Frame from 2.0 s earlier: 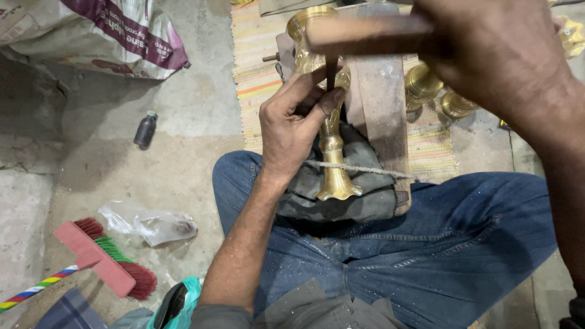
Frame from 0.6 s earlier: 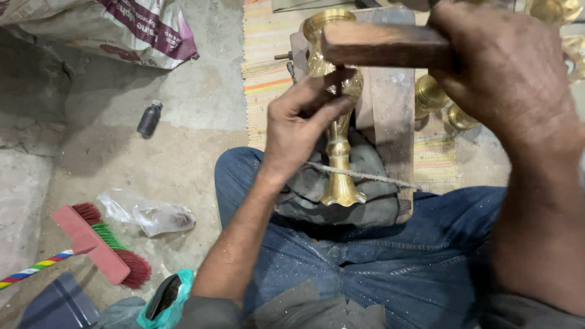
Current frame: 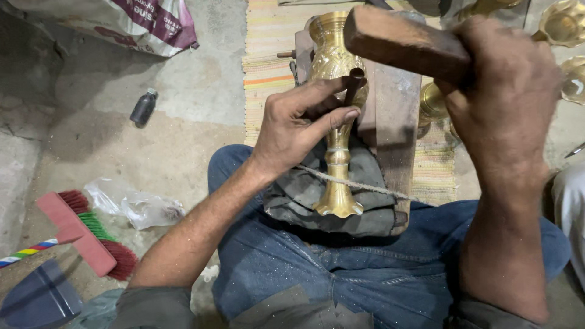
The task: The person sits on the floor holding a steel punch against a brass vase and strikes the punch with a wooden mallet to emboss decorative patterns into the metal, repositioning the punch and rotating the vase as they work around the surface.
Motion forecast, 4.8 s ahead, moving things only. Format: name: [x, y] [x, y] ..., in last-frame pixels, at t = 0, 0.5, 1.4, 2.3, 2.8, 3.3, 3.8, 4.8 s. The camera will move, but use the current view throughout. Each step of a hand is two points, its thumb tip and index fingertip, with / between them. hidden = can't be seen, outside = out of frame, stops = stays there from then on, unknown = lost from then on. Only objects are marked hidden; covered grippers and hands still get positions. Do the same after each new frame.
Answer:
wooden mallet: [422, 49] [425, 66] [475, 43] [487, 45] [464, 47] [405, 76] [410, 68] [440, 45]
steel punch: [352, 91] [351, 95] [357, 93] [356, 95] [356, 99] [353, 103] [353, 100] [370, 91]
left hand: [348, 117]/[347, 82] [349, 116]/[349, 82] [352, 117]/[356, 82] [351, 118]/[356, 83] [351, 119]/[358, 93] [349, 118]/[358, 91] [345, 118]/[352, 91] [366, 117]/[370, 79]
right hand: [444, 69]/[459, 50] [450, 71]/[460, 69] [435, 73]/[457, 62] [436, 69]/[454, 66] [424, 66]/[441, 63] [431, 78]/[445, 71] [420, 76]/[445, 57] [428, 86]/[460, 50]

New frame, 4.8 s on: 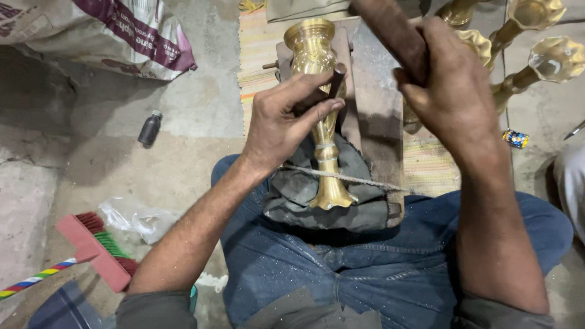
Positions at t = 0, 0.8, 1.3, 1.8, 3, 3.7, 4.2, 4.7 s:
wooden mallet: [398, 38] [435, 36] [400, 52] [419, 37] [445, 43] [390, 61] stops
right hand: [393, 77]/[416, 40] [428, 69]/[445, 59] [425, 71]/[439, 47] [418, 66]/[433, 49] [412, 61]/[424, 51] [411, 64]/[424, 57] [411, 70]/[425, 62] [410, 64]/[424, 50]

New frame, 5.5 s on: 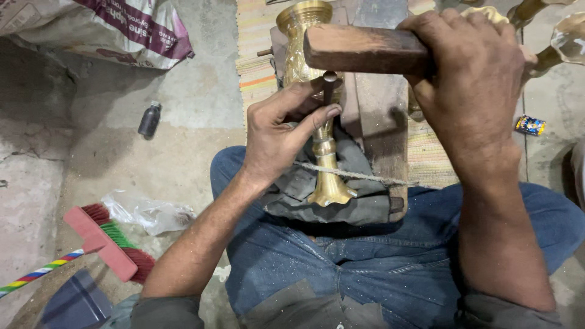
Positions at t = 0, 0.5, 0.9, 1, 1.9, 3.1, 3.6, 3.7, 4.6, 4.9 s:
wooden mallet: [382, 51] [454, 26] [396, 58] [428, 25] [389, 48] [389, 36] [430, 38] [371, 64] [376, 47] [414, 41]
right hand: [412, 63]/[419, 39] [420, 54]/[441, 44] [421, 59]/[434, 50] [420, 59]/[436, 46] [416, 66]/[425, 50] [402, 60]/[417, 51] [410, 58]/[412, 47] [411, 58]/[414, 48] [394, 61]/[402, 35] [395, 65]/[403, 50]

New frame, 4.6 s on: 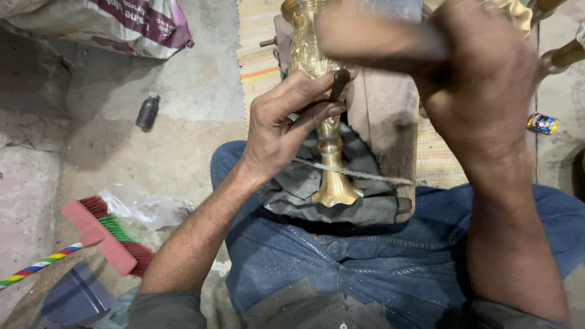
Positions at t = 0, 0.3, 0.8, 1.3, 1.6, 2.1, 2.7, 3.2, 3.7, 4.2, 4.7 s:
wooden mallet: [395, 42] [439, 36] [392, 81] [363, 53] [369, 42] [365, 61] [375, 40] [433, 50] [447, 51] [451, 49] [455, 50]
steel punch: [337, 89] [333, 92] [300, 87] [297, 90] [295, 89] [294, 95] [296, 85] [299, 83] stops
left hand: [334, 109]/[339, 80] [330, 114]/[334, 84] [298, 108]/[302, 75] [298, 113]/[293, 81] [299, 116]/[293, 81] [297, 113]/[294, 79] [300, 110]/[296, 81] [298, 107]/[296, 72] [303, 108]/[298, 73] stops
right hand: [414, 58]/[427, 29] [415, 62]/[427, 46] [408, 100]/[426, 89] [393, 76]/[411, 59] [404, 75]/[414, 62] [422, 76]/[419, 71] [383, 66]/[398, 48] [405, 69]/[404, 57] [404, 68]/[417, 68] [410, 71]/[417, 61] [408, 78]/[417, 65]

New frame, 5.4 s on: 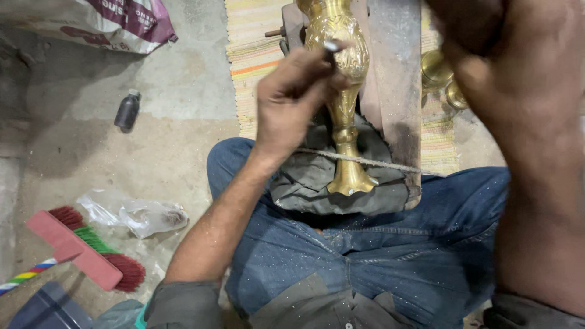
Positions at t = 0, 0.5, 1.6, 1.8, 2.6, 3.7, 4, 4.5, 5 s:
wooden mallet: [468, 20] outside [460, 38] [457, 41] [448, 34] [446, 49] [468, 24] [464, 23] [446, 45]
steel punch: [330, 55] [273, 94] [368, 85] [372, 87] [370, 80] [372, 77] [373, 75] [372, 73] [372, 81]
left hand: [331, 77]/[327, 49] [282, 95]/[272, 73] [379, 89]/[367, 83] [382, 90]/[371, 79] [377, 89]/[369, 74] [379, 90]/[373, 66] [380, 89]/[375, 64] [381, 89]/[375, 67] [379, 89]/[373, 61]
right hand: [413, 55]/[449, 10] [352, 58]/outside [548, 18]/outside [541, 31]/[549, 14] [528, 31]/[536, 25] [520, 28]/[539, 13] [509, 43]/[528, 23] [515, 46]/[524, 15] [498, 47]/[512, 31]

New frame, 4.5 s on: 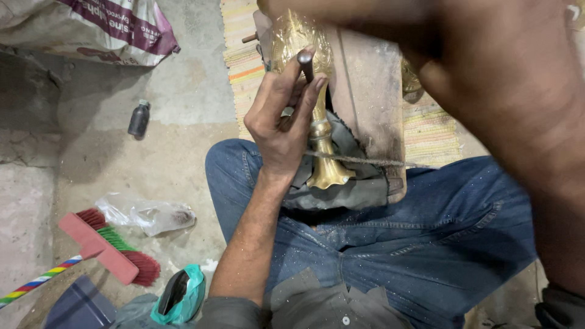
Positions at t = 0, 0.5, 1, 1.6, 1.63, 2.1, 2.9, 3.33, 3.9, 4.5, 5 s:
wooden mallet: [370, 15] [358, 37] [351, 22] [316, 41] [316, 43] [309, 9] [319, 46] [313, 42] [309, 39] [311, 49] [323, 42]
steel punch: [307, 69] [309, 77] [302, 69] [276, 86] stops
left hand: [320, 84]/[307, 63] [318, 84]/[304, 58] [313, 89]/[298, 64] [291, 98]/[271, 77] [290, 97]/[270, 79] [287, 98]/[267, 78] [285, 96]/[265, 72] [286, 96]/[261, 71] [285, 96]/[264, 72] stops
right hand: [423, 33]/[421, 1] [407, 34]/[414, 17] [413, 42]/[419, 16] [373, 36]/[372, 17] [374, 30]/[372, 15] [337, 32]/[347, 31] [364, 41]/[361, 25] [362, 47]/[362, 24] [353, 45]/[352, 26] [354, 53]/[350, 28] [361, 47]/[365, 34]

